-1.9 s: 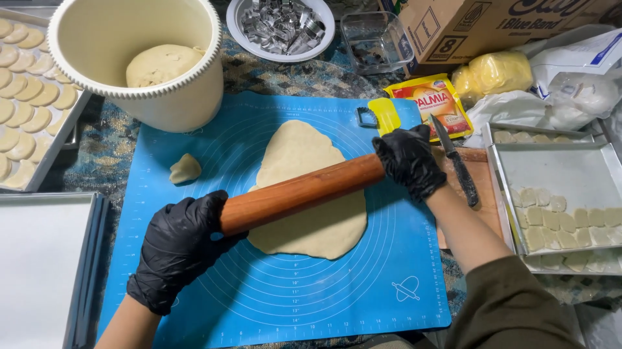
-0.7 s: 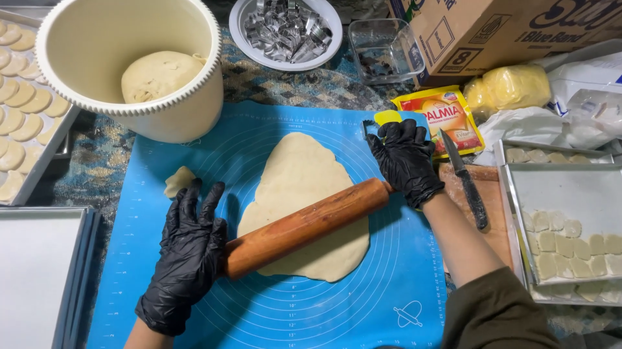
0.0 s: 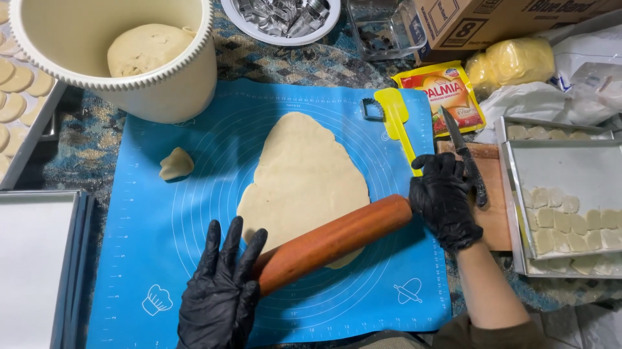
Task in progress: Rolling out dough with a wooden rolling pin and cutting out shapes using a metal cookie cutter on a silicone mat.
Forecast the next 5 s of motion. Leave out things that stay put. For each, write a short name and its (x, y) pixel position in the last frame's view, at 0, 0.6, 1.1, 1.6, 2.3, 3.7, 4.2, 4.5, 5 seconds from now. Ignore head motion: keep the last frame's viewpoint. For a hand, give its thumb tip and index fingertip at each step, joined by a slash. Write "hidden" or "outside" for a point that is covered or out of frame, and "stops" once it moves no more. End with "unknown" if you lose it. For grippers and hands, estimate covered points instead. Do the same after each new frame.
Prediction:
wooden rolling pin: (330, 244) (311, 207) (318, 222) (343, 273) (308, 168) (300, 185) (298, 235) (302, 251) (390, 87)
left hand: (258, 280)/(260, 232) (224, 197)/(218, 159) (235, 229)/(236, 188) (267, 325)/(279, 287) (216, 156)/(211, 152) (240, 130)/(251, 117) (219, 228)/(229, 195) (213, 257)/(216, 222) (313, 132)/(297, 104)
right hand: (421, 179)/(423, 166) (400, 137)/(402, 116) (393, 148)/(410, 137) (440, 221)/(446, 198) (399, 103)/(409, 81) (366, 176)/(380, 160) (357, 266)/(358, 222) (374, 263)/(374, 230) (432, 191)/(457, 161)

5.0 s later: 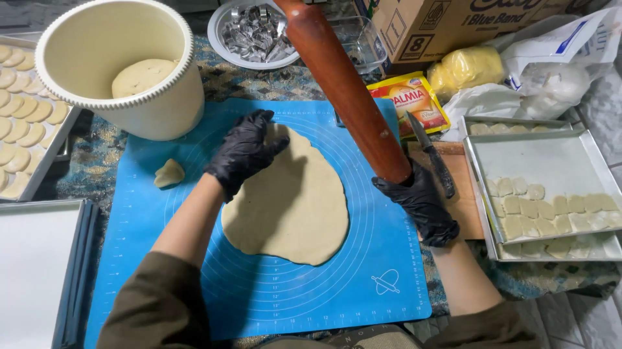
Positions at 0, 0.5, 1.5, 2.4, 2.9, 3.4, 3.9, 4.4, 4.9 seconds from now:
wooden rolling pin: (348, 95) (374, 88) (401, 83) (287, 176) (291, 171) (293, 178) (297, 208) (294, 168) (301, 220)
flat sheet of dough: (289, 202) (284, 199) (293, 183) (279, 179) stops
left hand: (289, 141)/(275, 118) (287, 141)/(279, 136) (242, 160)/(237, 151) (193, 171)/(197, 173) (225, 136)/(229, 134) (228, 145)/(227, 130) (230, 199)/(235, 165) (226, 134)/(227, 111) (224, 239)/(226, 191)
right hand: (396, 184)/(413, 155) (390, 161)/(401, 130) (372, 197)/(375, 164) (348, 173)/(344, 148) (354, 117)/(365, 102) (358, 129)/(361, 111) (362, 132)/(361, 114) (359, 109)/(362, 98) (372, 194)/(366, 166)

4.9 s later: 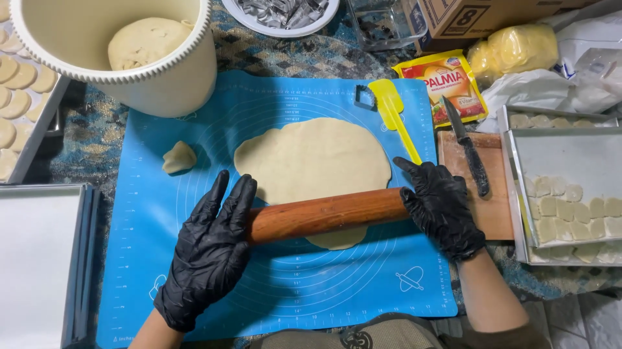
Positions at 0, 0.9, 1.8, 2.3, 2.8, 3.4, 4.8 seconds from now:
wooden rolling pin: (328, 214) (317, 173) (339, 236) (327, 202) (324, 184) (332, 214) (339, 233)
left hand: (247, 237)/(249, 182) (232, 134)/(242, 117) (263, 264)/(268, 223) (263, 180)/(258, 134) (257, 144)/(253, 105) (261, 198)/(256, 153) (268, 243)/(272, 192)
right hand: (403, 187)/(398, 155) (391, 114)/(399, 94) (423, 206)/(419, 173) (407, 150)/(420, 119) (381, 124)/(418, 93) (394, 178)/(411, 141) (410, 199)/(412, 163)

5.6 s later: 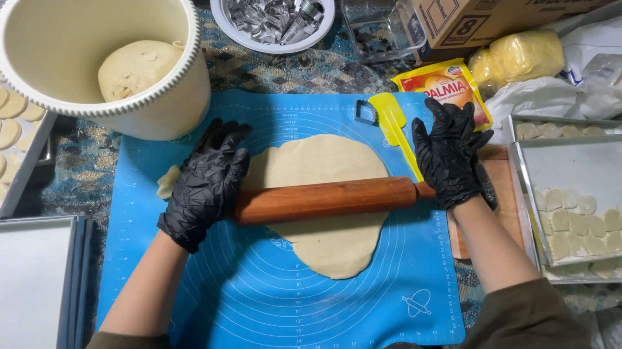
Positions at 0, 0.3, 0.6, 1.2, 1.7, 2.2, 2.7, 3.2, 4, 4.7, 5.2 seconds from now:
wooden rolling pin: (325, 200) (327, 215) (334, 235) (347, 291) (333, 241) (327, 218) (347, 292) (339, 223) (345, 175) (333, 142) (333, 185)
left hand: (248, 153)/(249, 125) (250, 181)/(247, 152) (256, 226)/(256, 183) (266, 317)/(268, 283) (267, 248)/(246, 196) (239, 193)/(233, 160) (266, 327)/(265, 292) (253, 203)/(243, 164) (272, 180)/(265, 151) (285, 152)/(270, 126) (305, 209)/(278, 155)
right hand: (412, 122)/(432, 96) (405, 148)/(417, 119) (410, 182)/(418, 149) (444, 252)/(435, 223) (432, 181)/(433, 145) (408, 154)/(422, 120) (443, 264)/(445, 235) (435, 168)/(441, 152) (424, 149)/(421, 133) (397, 140)/(405, 122) (399, 189)/(410, 172)

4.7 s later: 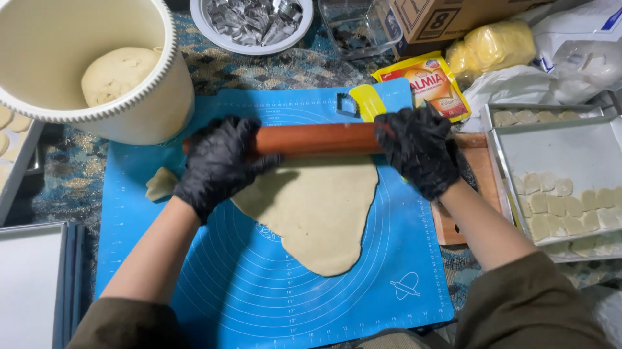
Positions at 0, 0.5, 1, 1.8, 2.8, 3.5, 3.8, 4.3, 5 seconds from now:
wooden rolling pin: (316, 140) (317, 180) (319, 137) (306, 113) stops
flat sheet of dough: (311, 194) (311, 194) (311, 194) (311, 194) (307, 213) (324, 152) (310, 217) stops
left hand: (271, 151)/(255, 126) (291, 205)/(262, 154) (272, 90)/(243, 65) (302, 176)/(303, 142) (287, 180)/(283, 151) (276, 178)/(275, 165) (285, 274)/(282, 249) (316, 210)/(303, 169) (337, 257)/(329, 199)
right hand: (379, 135)/(386, 117) (383, 183)/(392, 165) (386, 93)/(388, 84) (340, 167)/(345, 147) (335, 176)/(338, 171) (397, 158)/(397, 143) (374, 261)/(358, 249) (318, 204)/(324, 163) (338, 198)/(339, 159)

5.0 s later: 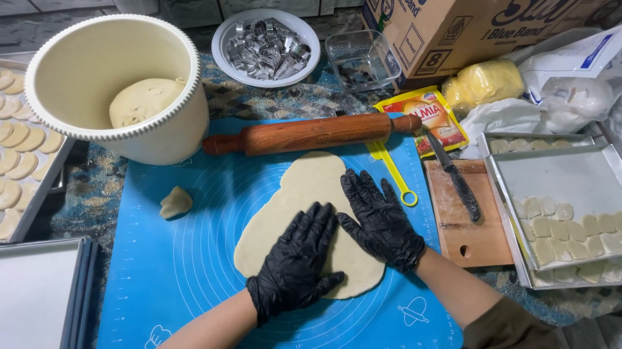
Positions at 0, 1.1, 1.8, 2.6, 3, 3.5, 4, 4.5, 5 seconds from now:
small square metal cookie cutter: hidden hidden (349, 129) (369, 266) (366, 269) (363, 273) hidden hidden hidden
left hand: (343, 273)/(335, 216) (348, 303)/(365, 250) (319, 241)/(311, 191) (317, 233)/(311, 189) (275, 177)/(280, 168) (282, 183)/(283, 175) (263, 174)/(266, 164) (235, 168)/(240, 161) (223, 166)/(227, 157)
right hand: (343, 217)/(344, 179) (337, 111)/(325, 114) (346, 118)/(345, 111) (357, 255)/(352, 248) (343, 269)/(336, 233) (357, 265)/(346, 257) (319, 266)/(309, 217) (309, 276)/(294, 234) (304, 276)/(290, 237)

